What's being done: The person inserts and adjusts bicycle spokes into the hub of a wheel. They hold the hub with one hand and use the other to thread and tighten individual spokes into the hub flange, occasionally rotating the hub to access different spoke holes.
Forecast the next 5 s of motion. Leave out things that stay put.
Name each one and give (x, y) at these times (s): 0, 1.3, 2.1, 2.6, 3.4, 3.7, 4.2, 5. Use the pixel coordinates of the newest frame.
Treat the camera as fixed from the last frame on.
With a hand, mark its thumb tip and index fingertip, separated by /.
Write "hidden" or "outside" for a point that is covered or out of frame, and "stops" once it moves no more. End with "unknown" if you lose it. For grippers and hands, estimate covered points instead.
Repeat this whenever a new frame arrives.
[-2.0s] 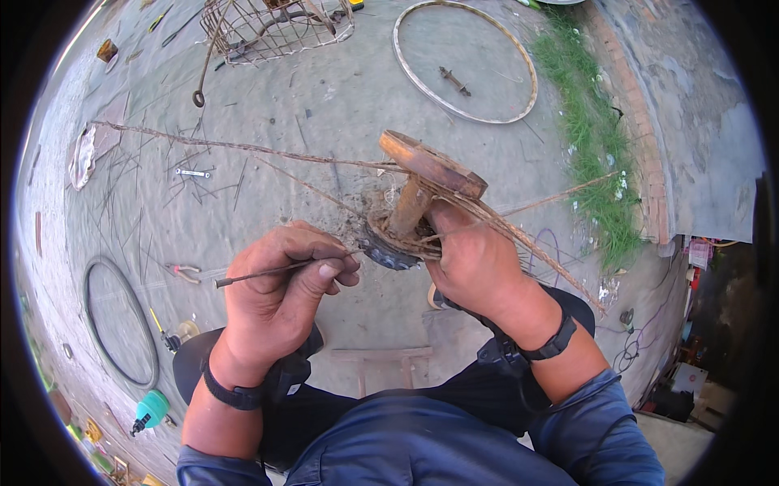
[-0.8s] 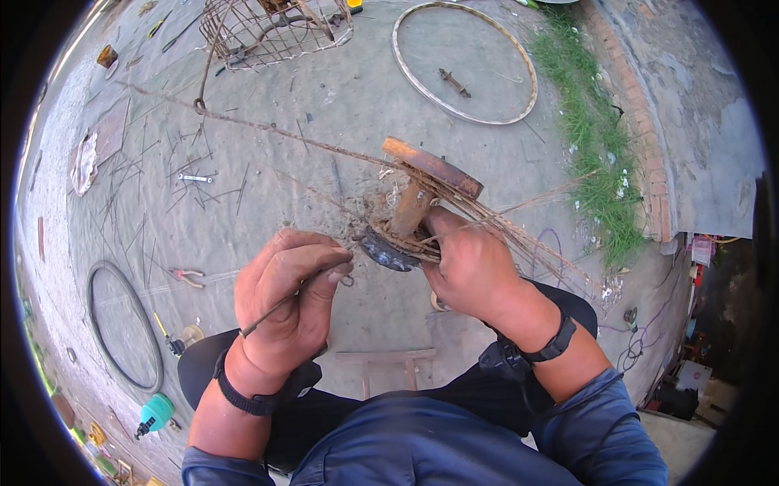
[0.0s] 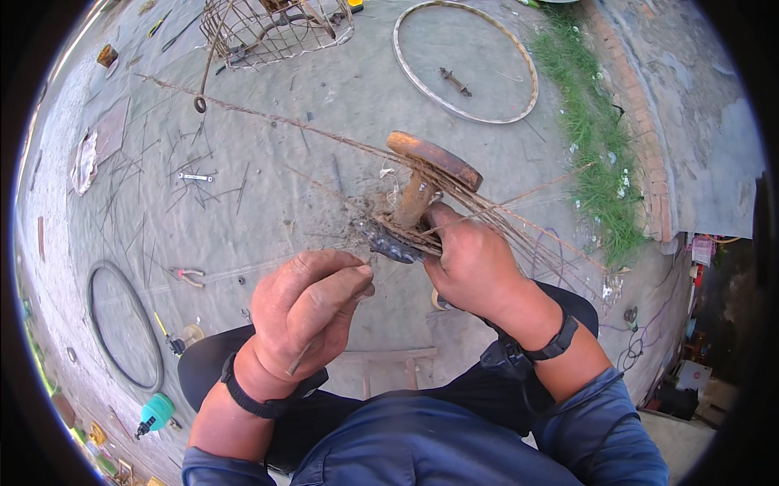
rusty bicycle hub with spokes: (416, 198) (412, 207) (420, 214) (420, 219) (437, 214) (435, 216) (417, 222) (409, 220)
thin metal pick rod: (326, 318) (317, 311) (300, 293) (302, 273) (301, 302) (302, 294) (294, 264) (293, 246)
left hand: (359, 282)/(364, 269) (353, 272)/(357, 264) (344, 270)/(344, 262) (343, 262)/(346, 256) (350, 274)/(349, 263) (347, 268)/(348, 256) (335, 258)/(334, 247) (328, 247)/(318, 234)

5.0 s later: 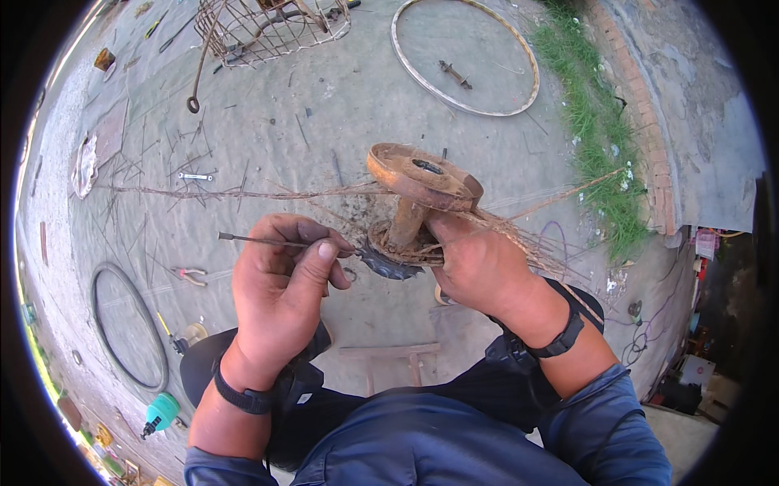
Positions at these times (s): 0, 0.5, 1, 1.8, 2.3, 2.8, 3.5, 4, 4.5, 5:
rusty bicycle hub with spokes: (409, 215) (398, 225) (397, 218) (412, 208) (422, 192) (414, 207) (415, 209) (427, 217) (429, 212) (419, 216)
thin metal pick rod: (290, 244) (296, 247) (308, 260) (294, 275) (286, 262) (302, 292) (294, 275) (286, 273) (283, 262) (318, 298)
left hand: (325, 245)/(315, 232) (334, 253)/(323, 236) (349, 261)/(339, 246) (341, 260)/(333, 250) (331, 253)/(326, 239) (352, 269)/(347, 258) (338, 256)/(339, 246) (336, 264)/(334, 253) (327, 253)/(326, 245) (358, 263)/(360, 256)
right hand: (441, 241)/(423, 219) (430, 234)/(416, 224) (437, 239)/(421, 224) (428, 264)/(425, 226) (428, 260)/(425, 223) (425, 267)/(420, 233) (421, 274)/(415, 241) (426, 261)/(417, 229) (436, 259)/(423, 211) (433, 260)/(424, 215)

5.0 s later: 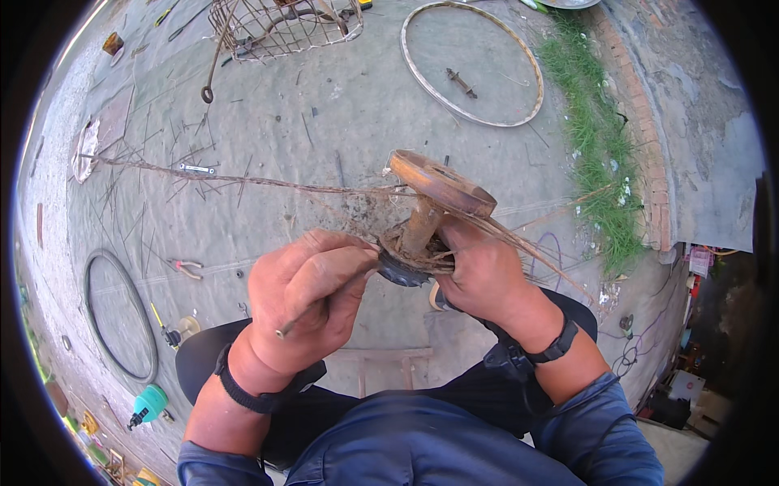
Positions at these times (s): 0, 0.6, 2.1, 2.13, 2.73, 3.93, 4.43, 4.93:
rusty bicycle hub with spokes: (424, 221) (419, 221) (411, 221) (411, 221) (406, 221) (430, 172) (411, 173) (378, 165)
thin metal pick rod: (325, 295) (307, 248) (314, 237) (314, 237) (305, 232) (364, 219) (334, 214) (297, 195)
left hand: (365, 263)/(370, 256) (348, 250)/(346, 237) (350, 241)/(345, 230) (350, 241)/(345, 230) (339, 234)/(333, 220) (363, 224)/(370, 220) (347, 210)/(350, 220) (309, 191)/(303, 205)
right hand: (435, 264)/(429, 220) (441, 257)/(427, 213) (442, 253)/(434, 235) (442, 253)/(435, 236) (431, 263)/(429, 236) (425, 199)/(403, 185) (398, 214)/(384, 207) (467, 160)/(469, 138)

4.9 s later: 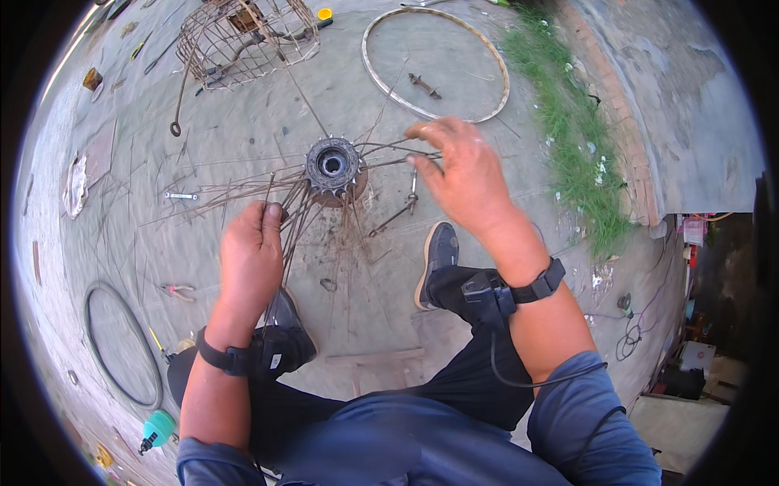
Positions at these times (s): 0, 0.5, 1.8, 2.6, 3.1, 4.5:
rusty bicycle hub with spokes: (336, 174) (344, 180) (348, 173) (377, 175) (382, 180) (372, 191)
thin metal pick rod: (265, 210) (273, 214) (286, 220) (306, 224) (246, 222) (290, 247)
left hand: (274, 205)/(272, 219) (281, 211)/(279, 224) (298, 212)/(310, 229) (314, 222)/(332, 236) (267, 211)/(275, 196) (309, 227)/(313, 217)
right hand: (416, 158)/(415, 137) (411, 159)/(412, 147) (414, 183)/(412, 156) (410, 185)/(401, 153) (398, 198)/(411, 154) (381, 210)/(401, 162)

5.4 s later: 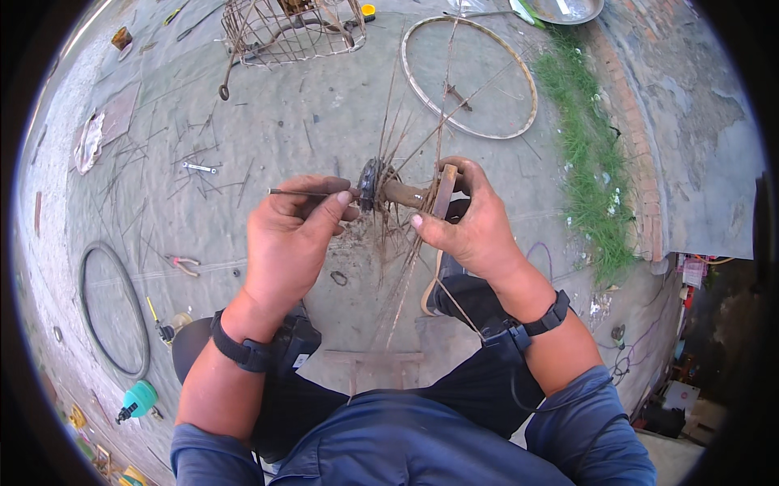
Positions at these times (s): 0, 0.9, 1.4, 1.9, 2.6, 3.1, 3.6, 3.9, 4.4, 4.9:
rusty bicycle hub with spokes: (405, 194) (400, 199) (399, 198) (394, 213) (396, 207) (399, 204) (391, 213) stops
thin metal pick rod: (314, 193) (324, 215) (335, 222) (328, 203) (338, 230) (328, 231) (323, 199) (326, 211) (332, 200) (338, 209)
left hand: (339, 196)/(342, 187) (353, 211)/(360, 201) (357, 216)/(366, 205) (351, 211)/(358, 202) (351, 212)/(366, 203) (350, 215)/(364, 203) (346, 213)/(346, 204) (351, 209)/(351, 200) (355, 211)/(354, 202) (357, 209)/(357, 204)
right hand: (409, 219)/(439, 168) (396, 234)/(440, 169) (397, 237)/(441, 169) (395, 249)/(426, 177) (394, 244)/(429, 174) (399, 239)/(436, 169) (391, 251)/(426, 176) stops

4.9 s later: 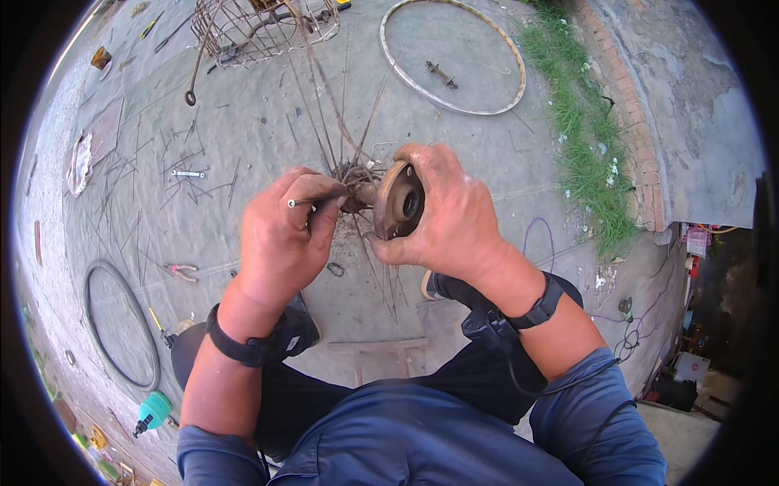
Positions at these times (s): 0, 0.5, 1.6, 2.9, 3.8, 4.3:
rusty bicycle hub with spokes: (371, 194) (375, 191) (382, 189) (396, 176) (391, 193) (403, 165)
thin metal pick rod: (314, 200) (314, 206) (297, 192) (261, 190) (269, 173) (256, 201)
left hand: (335, 198)/(332, 193) (336, 201)/(335, 192) (322, 193)/(321, 182) (279, 170)/(288, 176) (299, 177)/(305, 175) (274, 184)/(290, 181)
right hand: (379, 240)/(404, 152) (382, 236)/(412, 149) (390, 213)/(416, 159) (406, 207)/(432, 143) (399, 218)/(422, 159) (403, 188)/(436, 150)

